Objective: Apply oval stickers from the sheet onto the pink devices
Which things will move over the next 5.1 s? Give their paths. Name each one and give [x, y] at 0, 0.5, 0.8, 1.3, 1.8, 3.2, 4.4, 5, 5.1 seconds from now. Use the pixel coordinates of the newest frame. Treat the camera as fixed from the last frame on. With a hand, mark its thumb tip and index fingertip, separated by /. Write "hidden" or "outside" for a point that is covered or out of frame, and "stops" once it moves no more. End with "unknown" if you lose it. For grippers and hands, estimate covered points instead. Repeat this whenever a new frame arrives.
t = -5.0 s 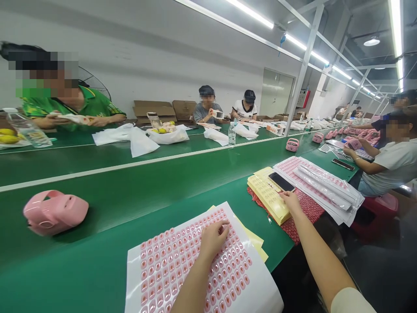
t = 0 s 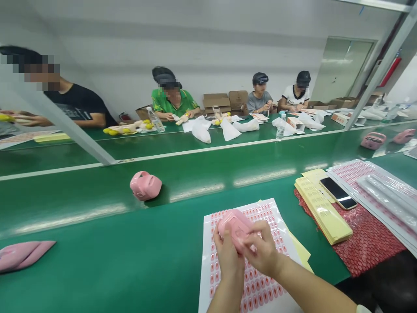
pink device with handle: [236, 230] [238, 229] [236, 230] [239, 230] [240, 230] [272, 253] stops
left hand: [227, 221]/[224, 218] [225, 234]/[225, 218] [222, 230]/[226, 218] [223, 227]/[230, 219] [223, 227]/[232, 218] [279, 271]/[264, 235] [282, 273]/[267, 239] stops
right hand: [242, 243]/[239, 248] [334, 205]/[334, 208] [331, 211]/[331, 213] [287, 295]/[278, 275] [290, 283]/[280, 286] [273, 234]/[270, 234] [284, 250]/[285, 259] [282, 248]/[283, 258] [282, 247]/[280, 253]

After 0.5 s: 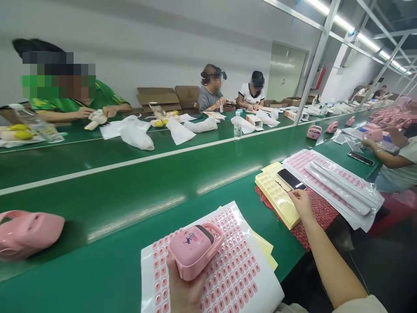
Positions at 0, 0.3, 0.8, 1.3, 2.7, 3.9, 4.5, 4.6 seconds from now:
pink device with handle: [195, 249] [192, 251] [196, 250] [196, 250] [234, 262] stops
left hand: [174, 263]/[177, 241] [169, 260]/[176, 241] [170, 255]/[182, 240] [171, 255]/[184, 239] [245, 277]/[224, 246] [248, 277]/[226, 250] stops
right hand: [289, 192]/[290, 195] [288, 198]/[288, 200] [257, 295]/[246, 279] [258, 282]/[250, 290] [230, 243]/[229, 243] [242, 256]/[246, 265] [241, 255]/[244, 264] [240, 254]/[241, 260]

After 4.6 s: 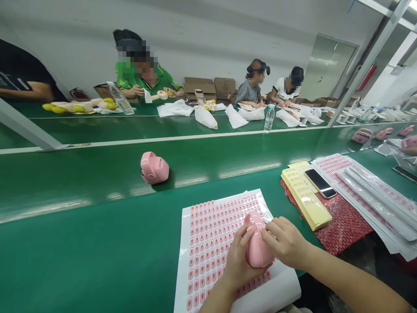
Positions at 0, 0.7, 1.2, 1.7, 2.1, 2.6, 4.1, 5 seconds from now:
pink device with handle: [258, 243] [259, 243] [258, 243] [257, 243] [256, 243] [254, 240] [220, 227] [213, 229]
left hand: [267, 259]/[253, 230] [266, 259]/[253, 229] [265, 260]/[252, 230] [267, 261]/[252, 230] [264, 259]/[252, 229] [259, 256]/[252, 229] [191, 234]/[212, 215] [194, 236]/[212, 214]
right hand: [268, 235]/[265, 242] [270, 238]/[262, 236] [268, 240]/[264, 243] [268, 240]/[267, 249] [270, 244]/[261, 245] [275, 276]/[269, 268] [264, 279]/[267, 278] [247, 216]/[241, 218]

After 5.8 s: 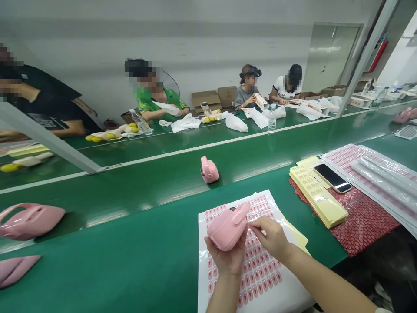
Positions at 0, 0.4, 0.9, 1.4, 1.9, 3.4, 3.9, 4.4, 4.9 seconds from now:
pink device with handle: [228, 228] [233, 229] [234, 229] [234, 231] [233, 236] [236, 230] [249, 231] [248, 143] [259, 146]
pink device with handle: [209, 170] [209, 170] [209, 170] [209, 170] [209, 170] [209, 170] [209, 170] [209, 170] [221, 144]
left hand: [208, 239]/[221, 214] [210, 237]/[219, 218] [208, 240]/[218, 220] [211, 238]/[225, 220] [230, 235]/[233, 220] [224, 231]/[236, 213] [229, 235]/[238, 222] unknown
right hand: [252, 227]/[247, 230] [255, 220]/[255, 230] [255, 223]/[255, 236] [250, 232]/[246, 231] [249, 232]/[241, 231] [242, 230]/[240, 208] [263, 216]/[265, 217] [256, 151]/[258, 151] [234, 163]/[235, 161]

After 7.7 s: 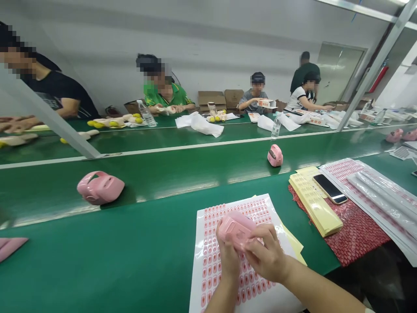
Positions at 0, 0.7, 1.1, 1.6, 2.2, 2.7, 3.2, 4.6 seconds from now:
pink device with handle: [237, 231] [236, 228] [235, 228] [231, 253] [245, 267] [245, 272] [247, 271] [239, 269]
left hand: [227, 230]/[228, 219] [217, 228]/[220, 214] [212, 225]/[224, 212] [202, 254]/[214, 229] [217, 273]/[238, 241] [216, 278]/[237, 249] [224, 278]/[244, 240] [211, 267]/[235, 246]
right hand: [247, 246]/[243, 254] [318, 203]/[318, 204] [274, 283]/[265, 261] [272, 295]/[269, 296] [254, 254]/[259, 261] [255, 255]/[260, 264] [256, 271]/[262, 250] [272, 267]/[274, 268]

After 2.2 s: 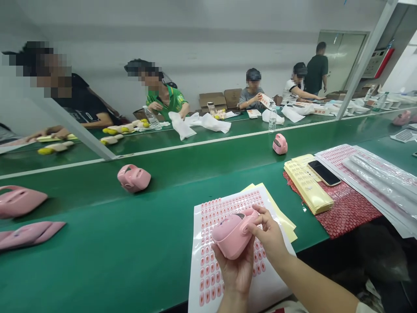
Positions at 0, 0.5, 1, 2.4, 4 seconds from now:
pink device with handle: [235, 234] [234, 236] [236, 236] [227, 236] [247, 249]
left hand: [213, 243]/[233, 218] [213, 246]/[230, 223] [219, 246]/[238, 218] [208, 238]/[230, 222] [252, 265]/[235, 226]
right hand: [244, 225]/[249, 232] [246, 227]/[250, 234] [246, 239]/[251, 221] [261, 237]/[265, 240] [246, 235]/[248, 240]

